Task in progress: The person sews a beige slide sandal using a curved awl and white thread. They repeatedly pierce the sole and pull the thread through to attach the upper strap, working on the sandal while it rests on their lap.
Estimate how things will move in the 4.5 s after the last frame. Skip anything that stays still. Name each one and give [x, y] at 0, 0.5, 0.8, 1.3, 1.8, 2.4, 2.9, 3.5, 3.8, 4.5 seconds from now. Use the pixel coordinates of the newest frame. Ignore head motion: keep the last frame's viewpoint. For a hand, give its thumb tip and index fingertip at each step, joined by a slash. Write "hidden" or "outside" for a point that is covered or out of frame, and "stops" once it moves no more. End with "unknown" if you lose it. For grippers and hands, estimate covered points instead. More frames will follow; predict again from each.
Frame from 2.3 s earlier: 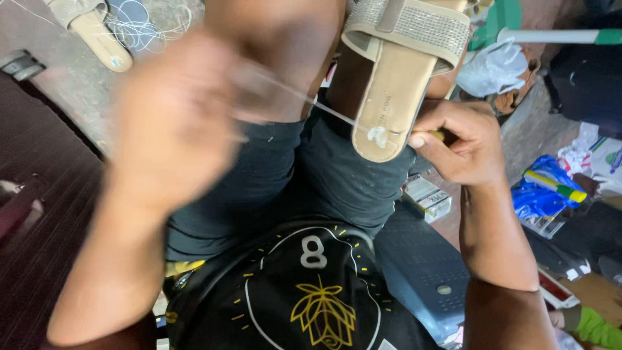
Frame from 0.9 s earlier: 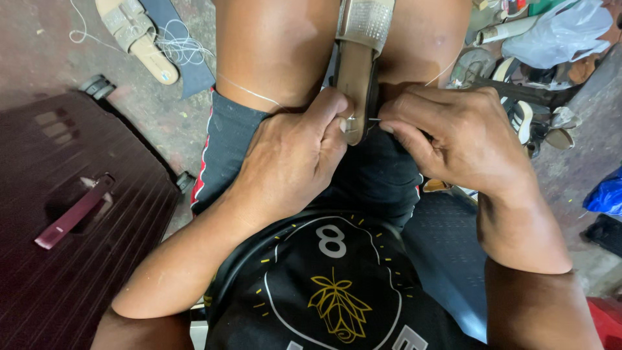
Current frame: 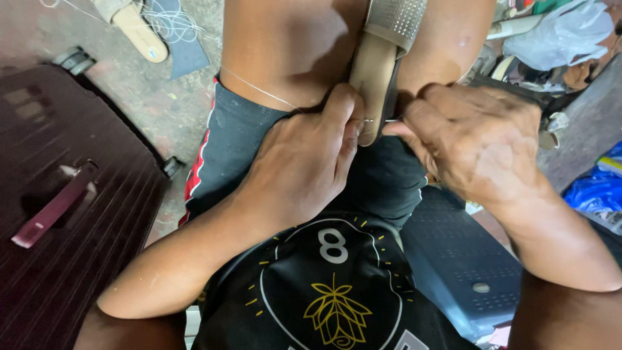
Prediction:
beige rhinestone slide sandal: [387, 41] [391, 39] [390, 43] [385, 48] [397, 51] [395, 37] [388, 37] [385, 44] [373, 43] [380, 42]
yellow-handled curved awl: [398, 121] [448, 96] [472, 119] [475, 140] [440, 130] [465, 158] [444, 154] [420, 149] [388, 146] [395, 140]
white thread: [362, 121] [413, 101] [401, 120] [416, 127] [391, 133] [388, 148] [407, 119] [381, 129] [325, 124] [279, 96]
left hand: [356, 128]/[349, 115] [361, 121]/[353, 109] [379, 144]/[350, 107] [400, 160]/[406, 120] [378, 128]/[387, 115] [393, 162]/[417, 92] [391, 161]/[410, 57] [342, 145]/[374, 97] [304, 133]/[289, 143] [212, 54]/[156, 84]
right hand: [382, 129]/[424, 123] [403, 116]/[472, 99] [424, 116]/[478, 115] [424, 130]/[477, 129] [393, 161]/[405, 132] [401, 153]/[414, 143] unknown

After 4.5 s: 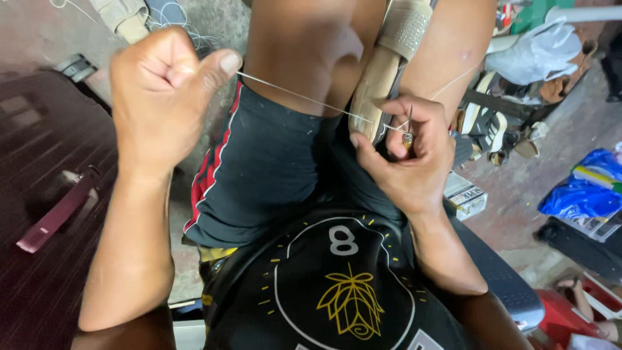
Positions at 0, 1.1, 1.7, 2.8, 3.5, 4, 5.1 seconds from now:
beige rhinestone slide sandal: [394, 49] [388, 49] [397, 55] [413, 43] [437, 47] [424, 50] [427, 53]
yellow-handled curved awl: [407, 138] [416, 124] [485, 142] [481, 131] [505, 154] [484, 153] [479, 169]
white thread: [301, 97] [354, 104] [423, 123] [422, 121] [360, 70] [336, 74] [396, 129]
left hand: [243, 57]/[187, 85] [334, 94]/[326, 97] [366, 130]/[356, 117] [385, 147]/[379, 107] [437, 162]/[453, 105] [416, 152]/[413, 106] [416, 159]/[401, 125]
right hand: [358, 136]/[392, 109] [355, 142]/[402, 88] [518, 125]/[490, 141] [509, 101]/[494, 114] [545, 140]/[511, 141] [469, 142]/[466, 128] [465, 151]/[464, 132]

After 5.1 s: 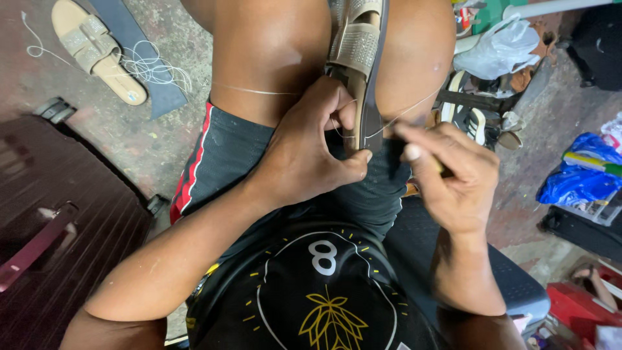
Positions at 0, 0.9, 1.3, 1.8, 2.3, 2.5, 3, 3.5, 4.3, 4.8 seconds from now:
yellow-handled curved awl: [428, 157] [404, 146] [404, 143] [400, 136] [425, 126] [428, 120] [424, 120] [418, 121] [413, 124] [413, 119]
white thread: [342, 128] [343, 132] [340, 130] [345, 126] [289, 84] [284, 82] [285, 81] [282, 83] [281, 84] [272, 83]
left hand: [367, 156]/[344, 124] [365, 161]/[344, 126] [364, 159]/[341, 123] [360, 152]/[350, 121] [354, 129]/[345, 112] [365, 120]/[349, 106] [365, 112]/[346, 101] [360, 112]/[340, 102] [359, 114]/[340, 104] [345, 120]/[323, 113]
right hand: [412, 142]/[407, 123] [410, 150]/[390, 131] [411, 148]/[386, 126] [417, 146]/[391, 126] [408, 131]/[398, 125] [407, 127]/[409, 125] [397, 124]/[407, 125] [391, 126]/[399, 125] [386, 132]/[393, 128] [388, 123]/[399, 124]

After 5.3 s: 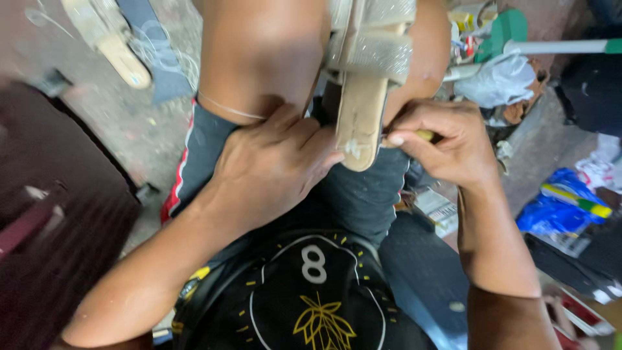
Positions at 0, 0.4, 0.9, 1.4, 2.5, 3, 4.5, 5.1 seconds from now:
beige rhinestone slide sandal: [370, 60] [367, 69] [364, 74] [357, 78] [367, 70] [363, 63] [363, 57] [370, 51]
yellow-handled curved awl: [413, 136] [402, 143] [376, 140] [371, 143] [430, 146] [440, 151] [383, 162] hidden
white thread: [251, 115] [336, 150] [368, 142] [344, 144] [378, 138] [390, 131] [357, 157] [361, 127]
left hand: [338, 153]/[336, 131] [313, 130]/[321, 136] [344, 141]/[340, 131] [331, 149]/[324, 141] [363, 159]/[337, 119] [374, 171]/[373, 117] [360, 176]/[387, 93] [374, 169]/[381, 67]
right hand: [390, 135]/[395, 136] [380, 144]/[389, 139] [371, 145]/[384, 140] [364, 149]/[387, 143] [392, 135]/[432, 147] [403, 137]/[444, 151] [369, 158]/[372, 151] [426, 146]/[419, 136]

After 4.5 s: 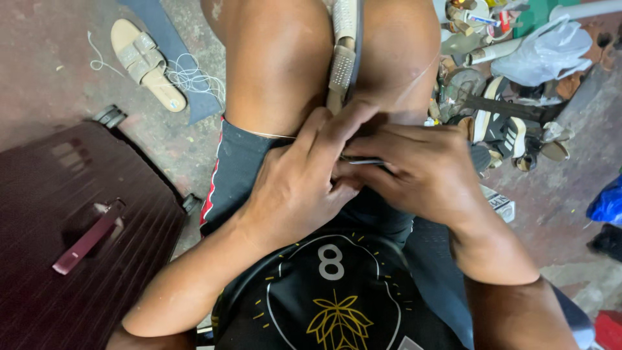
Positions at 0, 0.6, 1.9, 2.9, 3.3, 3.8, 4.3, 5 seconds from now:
beige rhinestone slide sandal: [342, 66] [344, 61] [356, 69] [335, 75] [346, 75] [347, 75] [357, 68] [365, 69]
yellow-handled curved awl: [381, 162] hidden [384, 153] [376, 150] [384, 148] [435, 149] [438, 98] [433, 122]
white thread: [352, 160] [359, 130] [299, 128] [339, 144] [341, 146] [377, 141] [329, 141] [358, 145]
left hand: [359, 178]/[363, 99] [368, 172]/[351, 76] [255, 117]/[215, 129] [305, 143]/[300, 141] [297, 139]/[296, 138] [336, 154]/[305, 137] [345, 147]/[298, 132] [360, 172]/[345, 104]
right hand: [368, 160]/[368, 153] [438, 141]/[429, 131] [335, 158]/[364, 123] [324, 170]/[347, 110] [336, 171]/[361, 114] [454, 137]/[443, 147] [421, 114]/[418, 135] [395, 112]/[414, 129]

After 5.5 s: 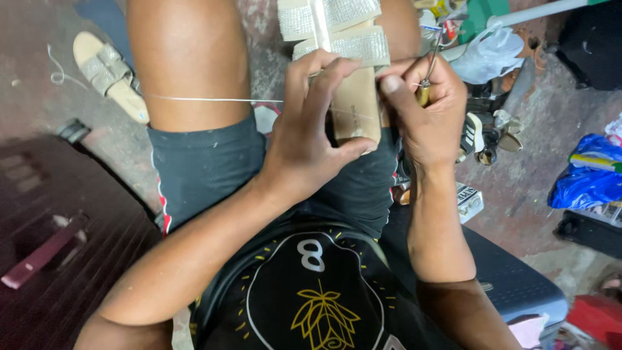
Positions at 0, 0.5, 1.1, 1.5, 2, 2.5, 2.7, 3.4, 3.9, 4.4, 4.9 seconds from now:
beige rhinestone slide sandal: [342, 47] [397, 60] [453, 16] [438, 6] [386, 16] [458, 4] [453, 2] [510, 2] outside outside [442, 17]
yellow-handled curved awl: [425, 86] [445, 165] [464, 147] [457, 145] [412, 151] [434, 123] [443, 113] [471, 119] [512, 118] [549, 130] [564, 145]
white thread: [345, 112] [384, 132] [396, 105] [416, 96] [387, 115] [400, 103] [413, 97] [450, 102] [479, 110] [499, 123] [511, 131]
left hand: [371, 150]/[351, 69] [402, 167]/[395, 99] [329, 114]/[337, 76] [383, 117]/[375, 83] [385, 132]/[359, 49] [403, 123]/[396, 46] [403, 120]/[390, 65] [398, 97]/[423, 54] [430, 115]/[455, 51] [426, 152]/[426, 80] [423, 167]/[429, 103]
right hand: [388, 81]/[407, 92] [457, 140]/[448, 143] [440, 145]/[451, 145] [421, 140]/[439, 146] [380, 143]/[401, 154] [403, 110]/[421, 129] [412, 102]/[430, 118] [431, 112]/[456, 126] [477, 113]/[488, 127] [525, 123]/[512, 133] [538, 141]/[525, 148]

